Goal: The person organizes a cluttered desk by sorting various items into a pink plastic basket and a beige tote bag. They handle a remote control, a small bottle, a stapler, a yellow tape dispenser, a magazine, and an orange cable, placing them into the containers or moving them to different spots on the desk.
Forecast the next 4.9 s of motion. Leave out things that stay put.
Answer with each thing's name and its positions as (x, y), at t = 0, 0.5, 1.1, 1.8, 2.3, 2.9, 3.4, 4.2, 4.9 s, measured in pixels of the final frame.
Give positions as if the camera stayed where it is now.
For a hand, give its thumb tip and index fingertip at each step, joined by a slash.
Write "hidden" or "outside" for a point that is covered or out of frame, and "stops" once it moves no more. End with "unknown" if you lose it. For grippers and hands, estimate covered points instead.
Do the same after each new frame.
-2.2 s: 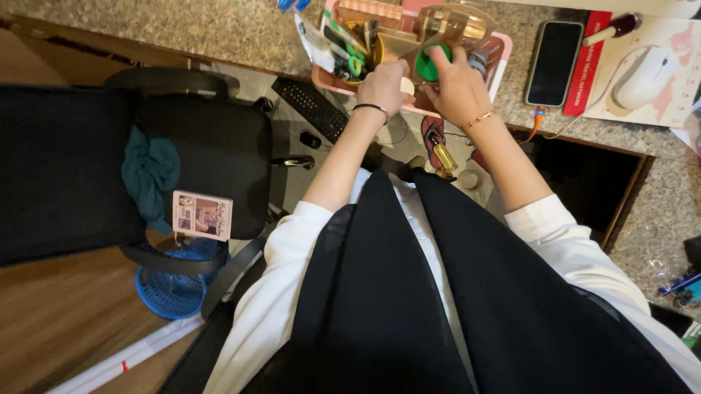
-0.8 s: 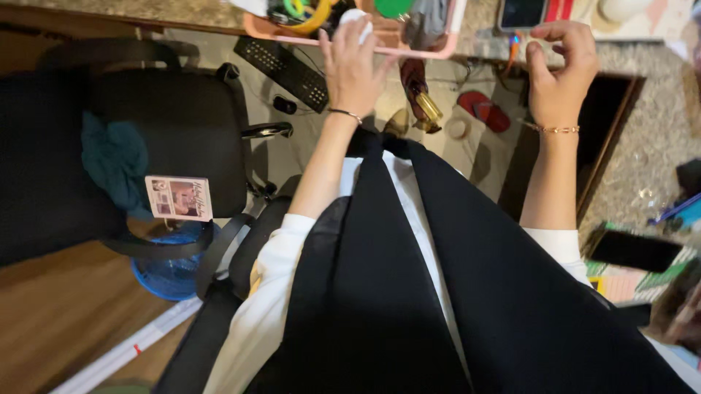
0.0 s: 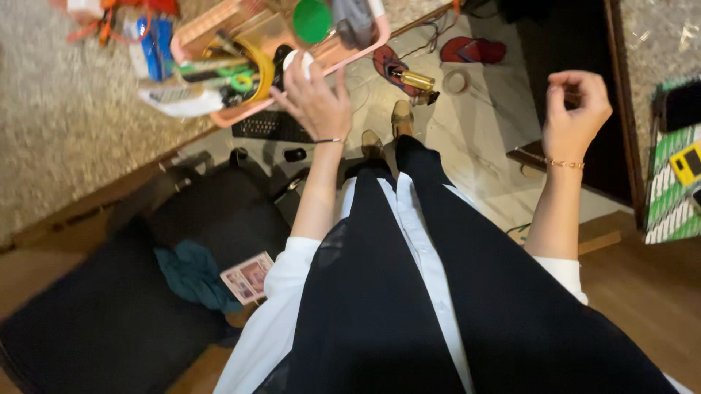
left hand: (341, 66)/(319, 66) (335, 63)/(311, 61) (317, 57)/(312, 65) (344, 65)/(332, 60) (395, 52)/(382, 42) outside outside outside outside
right hand: (559, 85)/(557, 81) (604, 117)/(604, 113) (653, 136)/(655, 130) (653, 134)/(654, 129) (689, 106)/(691, 102) outside outside outside outside

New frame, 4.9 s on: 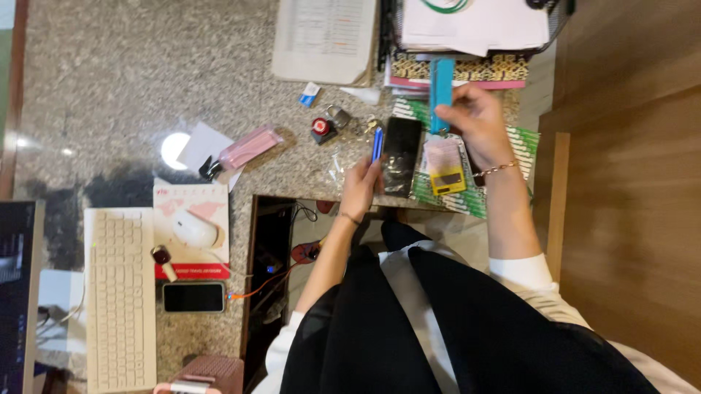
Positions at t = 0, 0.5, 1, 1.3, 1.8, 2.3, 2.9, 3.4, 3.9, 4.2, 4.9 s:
blue pens: (377, 143) (481, 5) (469, 13) (458, 3) outside outside outside stops
turquoise stapler: (440, 95) outside outside outside (508, 6) (460, 19) (428, 3) stops
red-handled stamp: (322, 129) (322, 129) (322, 129) (322, 129) (322, 129) (322, 129) (322, 129) (326, 136) outside outside outside
left hand: (377, 162)/(385, 159) (470, 12)/outside (453, 11)/outside (438, 4)/outside outside outside (308, 117)/(296, 109) (333, 147)/(316, 131) (384, 54)/(383, 44) (327, 107)/(324, 106) (353, 106)/(340, 99)
right hand: (439, 112)/(447, 105) (571, 5)/outside outside (521, 9)/outside (521, 20)/outside (476, 29)/(483, 13) (378, 65)/(379, 62) (326, 141)/(314, 123) outside (469, 1)/outside (383, 105)/(381, 87)

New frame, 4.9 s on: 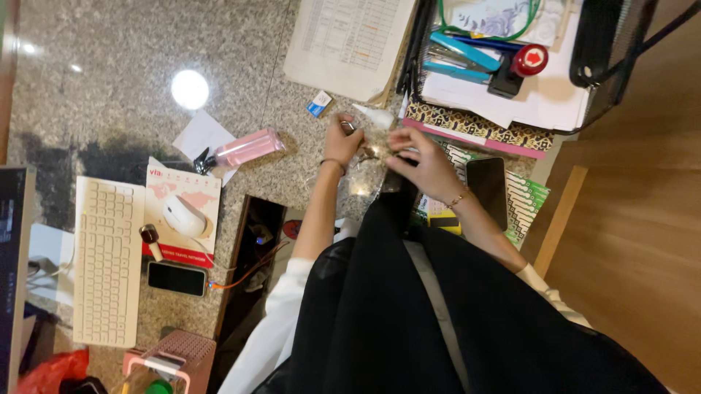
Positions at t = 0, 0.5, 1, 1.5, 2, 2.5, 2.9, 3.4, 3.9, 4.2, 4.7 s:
padlock with keys: (353, 134) (506, 123) (601, 15) outside (574, 20) stops
small blue and white box: (319, 104) (319, 104) (319, 104) (319, 104) (321, 99) (451, 120) (555, 82) (546, 68) (534, 82) stops
small white glue bottle: (376, 115) (376, 115) (376, 115) (376, 115) (376, 115) (376, 115) (376, 115) (368, 107) (393, 96) (515, 135) (554, 88)
left hand: (361, 129)/(349, 118) (526, 91)/(540, 62) (517, 60)/(525, 42) (367, 88)/(370, 81) (329, 106)/(311, 94) (466, 132)/(453, 100) (425, 112)/(422, 101) (382, 112)/(351, 112) (405, 108)/(388, 80) (514, 160)/(502, 96) (356, 122)/(356, 120)
right hand: (385, 162)/(389, 138) (520, 125)/(494, 105) (620, 2)/outside outside (548, 39)/outside (482, 137)/(483, 119) (572, 77)/(567, 82) (545, 63)/(549, 62) (549, 110)/(556, 92) (519, 136)/(519, 129) (565, 64)/(569, 61)

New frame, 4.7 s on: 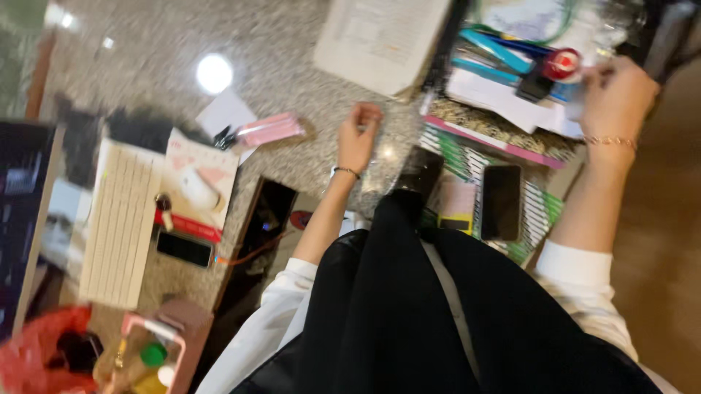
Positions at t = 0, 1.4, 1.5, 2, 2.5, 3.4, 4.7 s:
pink spray bottle: (263, 131) (337, 130) (330, 130) (299, 26) outside outside outside
white paper note: (226, 117) (226, 117) (226, 117) (226, 117) (226, 117) (227, 127) (506, 170)
left hand: (375, 116)/(376, 114) (351, 140)/(324, 113) (353, 140)/(326, 114) (298, 142)/(275, 126) (291, 133)/(285, 119) (292, 133)/(286, 126) (452, 150)/(455, 150)
right hand: (592, 77)/(597, 75) (333, 146)/(333, 99) (326, 142)/(320, 108) outside outside (227, 113)/(239, 104) (524, 188)/(525, 189)

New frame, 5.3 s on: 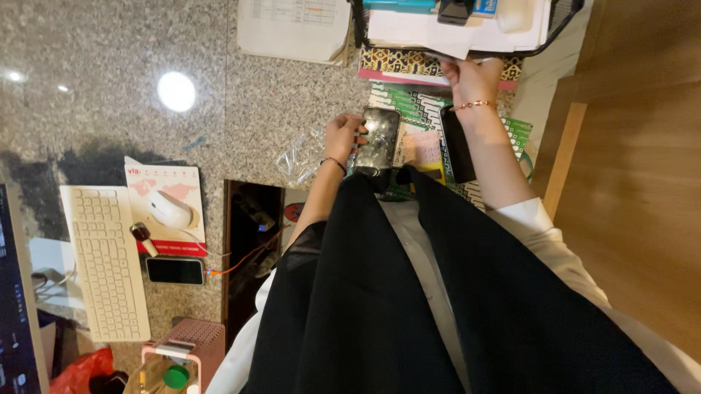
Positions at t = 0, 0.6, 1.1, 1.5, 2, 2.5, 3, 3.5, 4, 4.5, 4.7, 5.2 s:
white paper note: (451, 59) (464, 61) (466, 60) (466, 60) hidden hidden hidden hidden hidden hidden hidden hidden
yellow and pink calculator: (424, 156) (424, 156) (413, 150) (419, 167) (351, 194) (249, 346) outside outside outside stops
clear plastic wrapper: (300, 160) (300, 160) (300, 160) (300, 160) (300, 160) (300, 160) (300, 160) (300, 160) (300, 160) (300, 160) (296, 160) (278, 213)
left hand: (356, 119)/(361, 119) (359, 134)/(364, 135) (417, 181)/(417, 185) (416, 179)/(416, 175) (352, 222)/(320, 223) (251, 362)/(243, 361) outside outside outside (293, 207)/(286, 197) (304, 171)/(278, 162) (264, 204)/(262, 199)
right hand: (455, 51)/(458, 43) (479, 63)/(472, 64) (398, 169)/(423, 130) (399, 169)/(422, 139) (342, 195)/(341, 181) (243, 359)/(232, 351) outside outside (150, 390)/(148, 383) (280, 200)/(268, 180) (305, 176)/(290, 144) (263, 219)/(254, 215)

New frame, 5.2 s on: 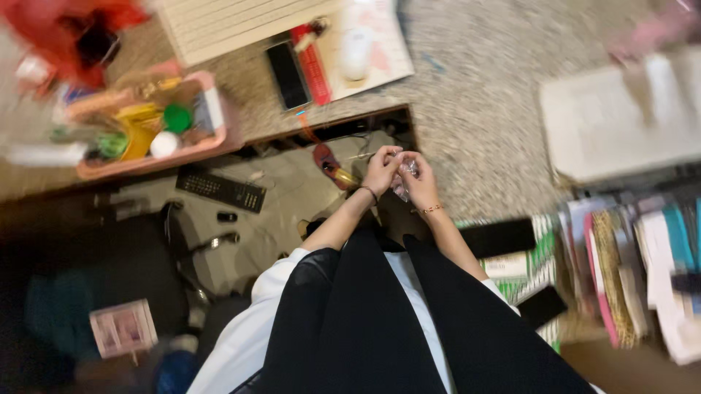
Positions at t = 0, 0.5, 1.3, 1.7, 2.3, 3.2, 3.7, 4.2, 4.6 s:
clear plastic wrapper: (404, 175) (207, 242) outside outside outside outside hidden hidden hidden
left hand: (401, 156)/(401, 150) (198, 235)/(195, 226) outside outside outside outside (68, 371)/(75, 356) (199, 291)/(205, 282) (258, 187)/(263, 193)
right hand: (400, 166)/(400, 155) (204, 237)/(199, 230) outside outside outside outside outside (117, 252)/(113, 248) (275, 157)/(273, 154)

